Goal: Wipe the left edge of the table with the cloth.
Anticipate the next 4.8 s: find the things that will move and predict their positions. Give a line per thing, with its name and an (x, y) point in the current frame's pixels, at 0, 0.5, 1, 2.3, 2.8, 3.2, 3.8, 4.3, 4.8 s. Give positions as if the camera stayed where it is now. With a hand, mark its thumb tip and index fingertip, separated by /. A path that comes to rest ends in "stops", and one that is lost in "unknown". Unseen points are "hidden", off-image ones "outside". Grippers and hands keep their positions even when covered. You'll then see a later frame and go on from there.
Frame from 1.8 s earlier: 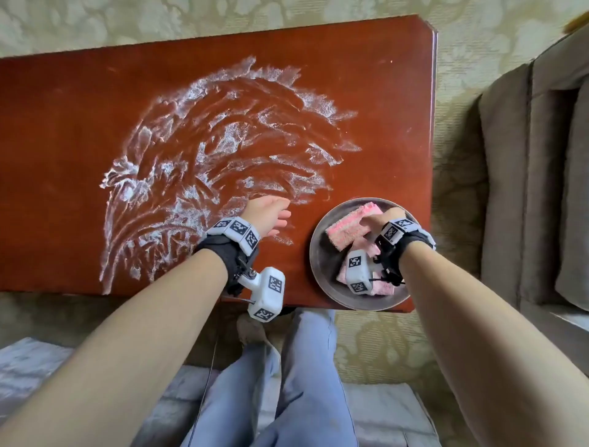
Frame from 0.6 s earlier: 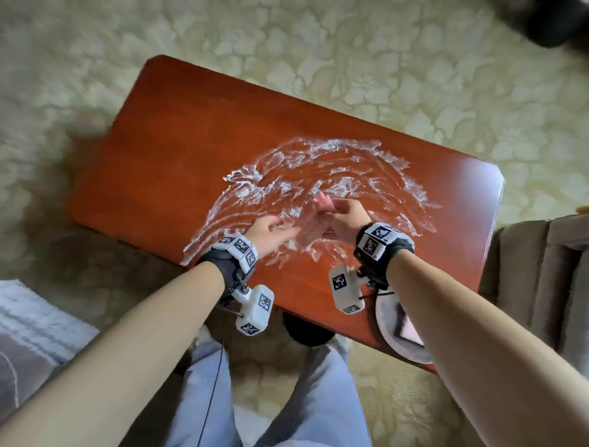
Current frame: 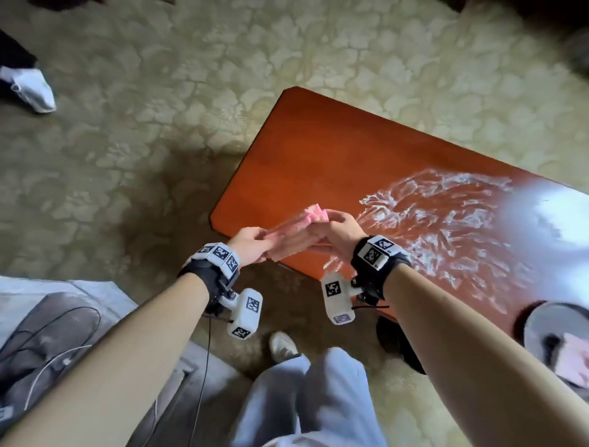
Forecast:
narrow folded pink cloth: (296, 233) (248, 209) (236, 212) (230, 221) (251, 216) (258, 208) (272, 197) (275, 187) (258, 198)
left hand: (281, 238)/(276, 243) (236, 209)/(231, 211) (231, 211)/(221, 209) (211, 243)/(227, 222) (237, 228)/(252, 215) (241, 221)/(259, 207) (256, 212)/(272, 196) (261, 199)/(274, 192) (244, 216)/(259, 199)
right hand: (307, 232)/(306, 223) (254, 213)/(268, 204) (245, 219)/(248, 216) (226, 240)/(235, 224) (241, 234)/(259, 221) (248, 228)/(266, 213) (261, 217)/(278, 201) (281, 208)/(287, 190) (253, 226)/(264, 203)

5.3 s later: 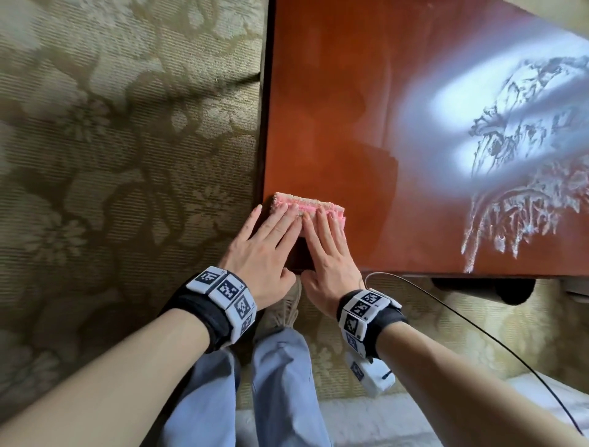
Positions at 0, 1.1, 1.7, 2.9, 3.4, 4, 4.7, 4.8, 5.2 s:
narrow folded pink cloth: (308, 213) (311, 99) (315, 41) outside outside (359, 82) (350, 202) (347, 214) (325, 254)
left hand: (290, 265)/(299, 212) (303, 140)/(300, 98) (306, 87)/(302, 44) outside (331, 11)/outside (337, 119)/(343, 69) (330, 237)/(336, 189) (332, 250)/(333, 201) (312, 293)/(310, 241)
right hand: (308, 269)/(309, 216) (314, 148)/(309, 96) (322, 85)/(312, 35) outside (357, 2)/outside (368, 116)/(353, 75) (349, 236)/(346, 197) (346, 248)/(343, 208) (321, 293)/(321, 248)

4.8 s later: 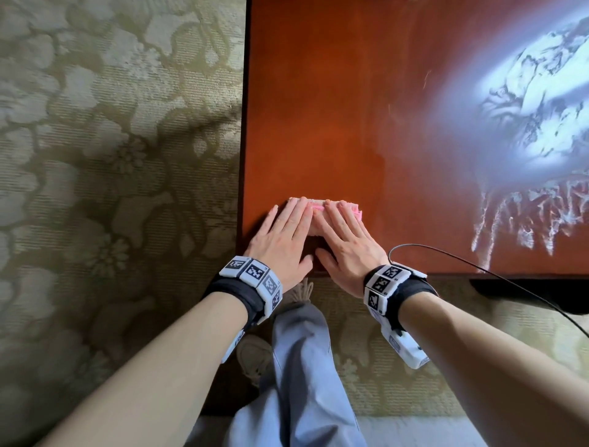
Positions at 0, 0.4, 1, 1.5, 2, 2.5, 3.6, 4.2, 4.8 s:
narrow folded pink cloth: (323, 216) (301, 256) (280, 194) (293, 85) (297, 6) outside (353, 34) (365, 142) (360, 233)
left hand: (311, 252)/(308, 204) (292, 296)/(286, 245) (268, 229)/(261, 180) (282, 120)/(274, 75) (286, 35)/outside outside (334, 67)/(341, 22) (347, 177)/(352, 129) (345, 270)/(345, 220)
right hand: (322, 249)/(319, 210) (299, 295)/(297, 251) (279, 221)/(274, 184) (291, 110)/(289, 75) (294, 30)/outside outside (356, 63)/(351, 30) (367, 176)/(362, 138) (365, 262)/(357, 227)

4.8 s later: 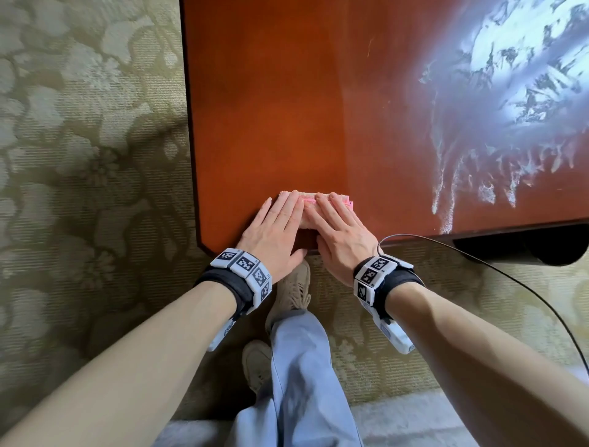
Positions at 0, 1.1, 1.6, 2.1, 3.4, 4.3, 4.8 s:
narrow folded pink cloth: (315, 209) (293, 228) (303, 225) (294, 129) outside (255, 141) (244, 237)
left hand: (306, 247)/(300, 198) (260, 219)/(259, 199) (298, 273)/(292, 224) (288, 171)/(281, 126) outside (250, 188)/(245, 140) (237, 282)/(231, 234)
right hand: (323, 236)/(312, 204) (322, 217)/(313, 202) (314, 272)/(307, 231) (300, 171)/(298, 130) outside (270, 184)/(259, 141) (252, 280)/(244, 238)

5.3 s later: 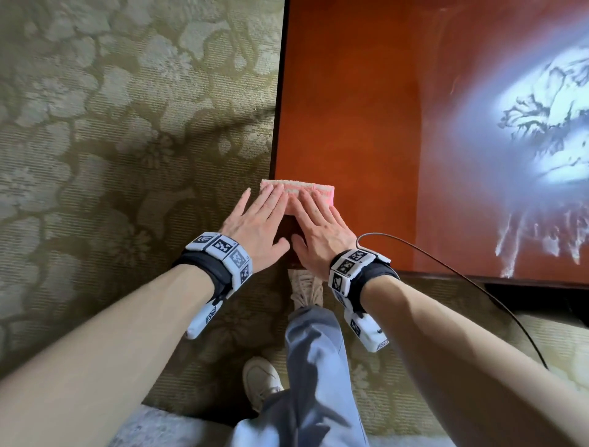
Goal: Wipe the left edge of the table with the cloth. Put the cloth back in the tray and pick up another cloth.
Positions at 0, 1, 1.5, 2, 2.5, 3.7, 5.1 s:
narrow folded pink cloth: (297, 197) outside outside (376, 14) (373, 143) (400, 293) outside
left hand: (286, 236)/(284, 189) (305, 29)/outside outside (360, 50)/(364, 15) (350, 177)/(362, 141) (407, 286)/(393, 280) outside
right hand: (296, 236)/(297, 194) (318, 30)/outside outside (383, 50)/(375, 18) (385, 174)/(374, 143) (445, 313)/(427, 299) outside

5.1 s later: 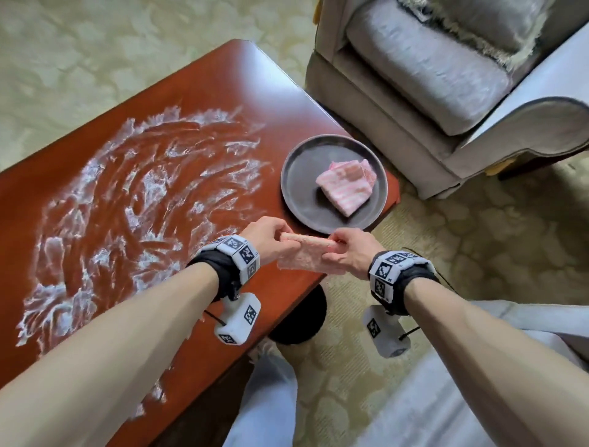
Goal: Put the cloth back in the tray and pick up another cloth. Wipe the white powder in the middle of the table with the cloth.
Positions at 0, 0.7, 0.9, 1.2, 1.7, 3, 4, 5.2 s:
narrow folded pink cloth: (310, 253) (312, 164) (311, 162) (313, 160) stops
pink and white striped cloth: (347, 186) (347, 186) (347, 186) (347, 186) (347, 186) (271, 198) (171, 232) (252, 109)
left hand: (300, 246)/(293, 244) (298, 166)/(293, 165) (297, 165)/(288, 168) (300, 161)/(293, 167) (334, 162)/(321, 178) (245, 185)/(245, 197) (145, 238)/(148, 240) (197, 133)/(203, 141)
right hand: (323, 259)/(327, 249) (328, 145)/(324, 138) (323, 139)/(317, 138) (325, 134)/(325, 135) (338, 143)/(343, 145) (273, 192)/(268, 187) (163, 236)/(166, 235) (264, 113)/(255, 104)

